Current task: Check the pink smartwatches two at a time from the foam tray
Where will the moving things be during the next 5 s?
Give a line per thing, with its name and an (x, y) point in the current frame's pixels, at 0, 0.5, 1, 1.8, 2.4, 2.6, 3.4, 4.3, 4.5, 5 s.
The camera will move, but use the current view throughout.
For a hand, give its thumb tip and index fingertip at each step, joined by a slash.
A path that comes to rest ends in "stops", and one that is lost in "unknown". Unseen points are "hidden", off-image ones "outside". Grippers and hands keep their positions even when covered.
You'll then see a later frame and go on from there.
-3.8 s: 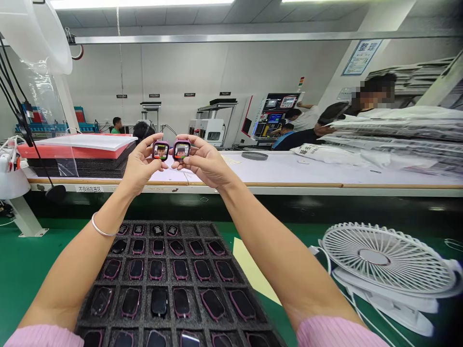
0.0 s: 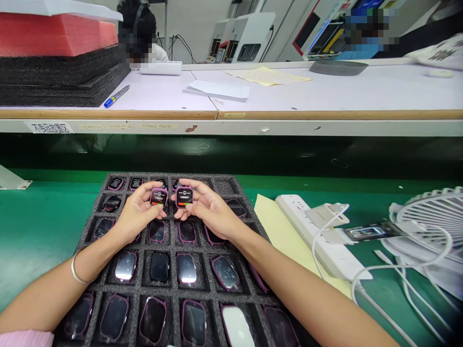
right hand: (183, 205)/(179, 182) (183, 205)/(179, 188) (184, 207)/(179, 192) (181, 205)/(179, 190) (182, 207)/(179, 190) (185, 196)/(178, 192) (182, 211)/(179, 187) (186, 191)/(181, 189) (182, 201)/(179, 186) (186, 194)/(181, 189)

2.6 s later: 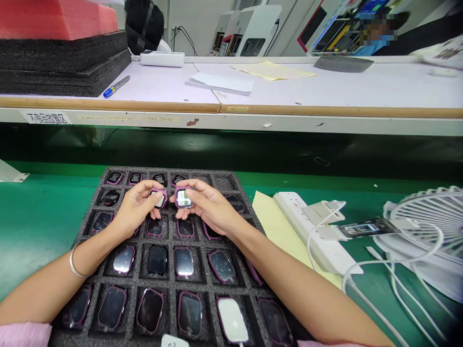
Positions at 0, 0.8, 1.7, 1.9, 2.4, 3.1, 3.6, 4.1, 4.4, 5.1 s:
left hand: (164, 193)/(161, 189) (167, 206)/(163, 180) (166, 201)/(161, 184) (166, 202)/(161, 181) (161, 194)/(160, 181) (155, 200)/(157, 177) (158, 190)/(159, 183) (157, 203)/(161, 182) stops
right hand: (185, 190)/(177, 186) (181, 205)/(178, 181) (185, 186)/(180, 184) (181, 196)/(178, 180) (185, 188)/(180, 184) (184, 197)/(180, 180) (186, 187)/(182, 182) (183, 198)/(183, 178) (187, 187)/(186, 182) (181, 201)/(183, 181)

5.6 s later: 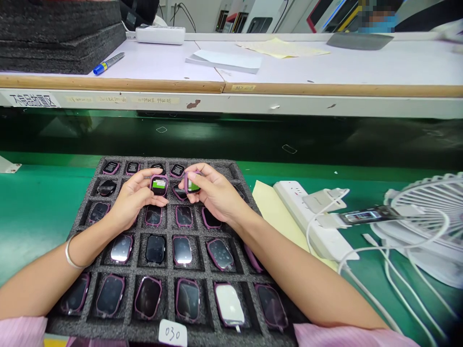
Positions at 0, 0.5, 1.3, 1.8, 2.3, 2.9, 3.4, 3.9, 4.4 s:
pink smartwatch: (159, 186) (158, 185) (158, 184) (159, 185) (157, 188) (154, 182) (202, 168) stops
pink smartwatch: (192, 183) (189, 181) (190, 180) (190, 180) (190, 183) (194, 168) (225, 166) (222, 172) (222, 172)
left hand: (156, 194)/(161, 172) (157, 193)/(160, 172) (156, 193)/(160, 171) (156, 192)/(160, 171) (157, 181)/(158, 175) (164, 193)/(153, 174) (208, 177)/(203, 162) (119, 169)/(116, 163) (112, 194)/(108, 188)
right hand: (186, 172)/(187, 174) (181, 188)/(184, 171) (184, 191)/(186, 169) (184, 185)/(186, 170) (186, 173)/(185, 173) (192, 182)/(190, 154) (224, 175)/(216, 162) (214, 172)/(205, 158) (131, 192)/(138, 188)

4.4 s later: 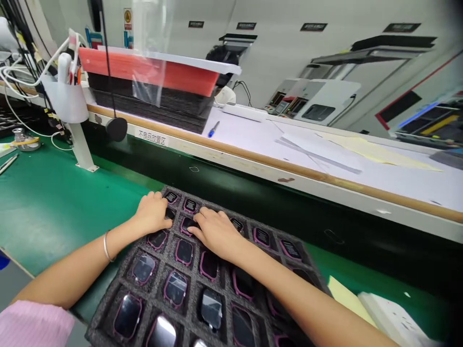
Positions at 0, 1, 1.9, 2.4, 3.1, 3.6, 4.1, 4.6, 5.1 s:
black smartwatch: (169, 215) (215, 215) (228, 226) (227, 228) (230, 229) (229, 229) (229, 228) (229, 229) (231, 225)
pink smartwatch: (188, 226) (239, 233) (266, 239) (265, 244) (266, 246) (266, 245) (266, 245) (267, 247) (263, 238)
left hand: (168, 219)/(165, 211) (218, 224)/(218, 210) (231, 233)/(231, 216) (229, 236)/(230, 220) (234, 238)/(233, 220) (234, 237)/(233, 221) (234, 236)/(232, 220) (236, 239)/(232, 221) (233, 216)/(226, 209)
right hand: (189, 226)/(193, 223) (246, 232)/(230, 219) (275, 245)/(250, 226) (275, 252)/(249, 227) (276, 253)/(248, 228) (276, 253)/(249, 228) (277, 253)/(248, 228) (277, 256)/(247, 229) (265, 233)/(252, 225)

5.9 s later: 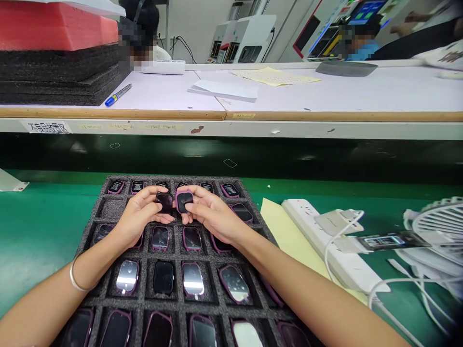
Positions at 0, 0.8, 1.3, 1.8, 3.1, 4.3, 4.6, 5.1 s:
black smartwatch: (164, 202) (155, 200) (156, 202) (157, 203) (157, 202) (158, 204) (161, 200) (163, 203)
pink smartwatch: (184, 202) (177, 205) (176, 207) (176, 207) (176, 208) (177, 209) (185, 200) (185, 203)
left hand: (167, 206)/(166, 191) (164, 207)/(161, 187) (165, 208)/(164, 190) (165, 209)/(166, 190) (166, 209)/(166, 189) (171, 209)/(167, 190) (163, 197)/(161, 184) (166, 203)/(164, 190)
right hand: (183, 207)/(178, 191) (181, 210)/(168, 194) (182, 213)/(167, 196) (183, 212)/(168, 196) (182, 213)/(167, 198) (183, 213)/(168, 199) (186, 196)/(178, 189) (182, 207)/(178, 192)

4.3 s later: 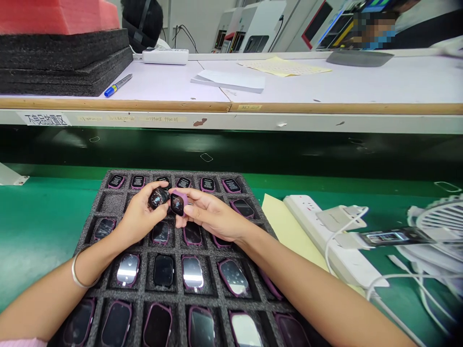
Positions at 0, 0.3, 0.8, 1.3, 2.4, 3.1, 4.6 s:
pink smartwatch: (178, 203) (187, 194) (186, 197) (186, 198) (186, 199) (186, 200) (238, 288)
left hand: (172, 204)/(168, 185) (164, 191)/(162, 178) (167, 198)/(165, 185) (168, 201)/(167, 187) (166, 193)/(168, 190) (169, 200)/(168, 190) (179, 225)/(168, 182)
right hand: (184, 207)/(169, 193) (187, 191)/(179, 183) (183, 202)/(179, 187) (182, 201)/(178, 189) (186, 190)/(179, 189) (181, 205)/(178, 190) (241, 312)/(187, 254)

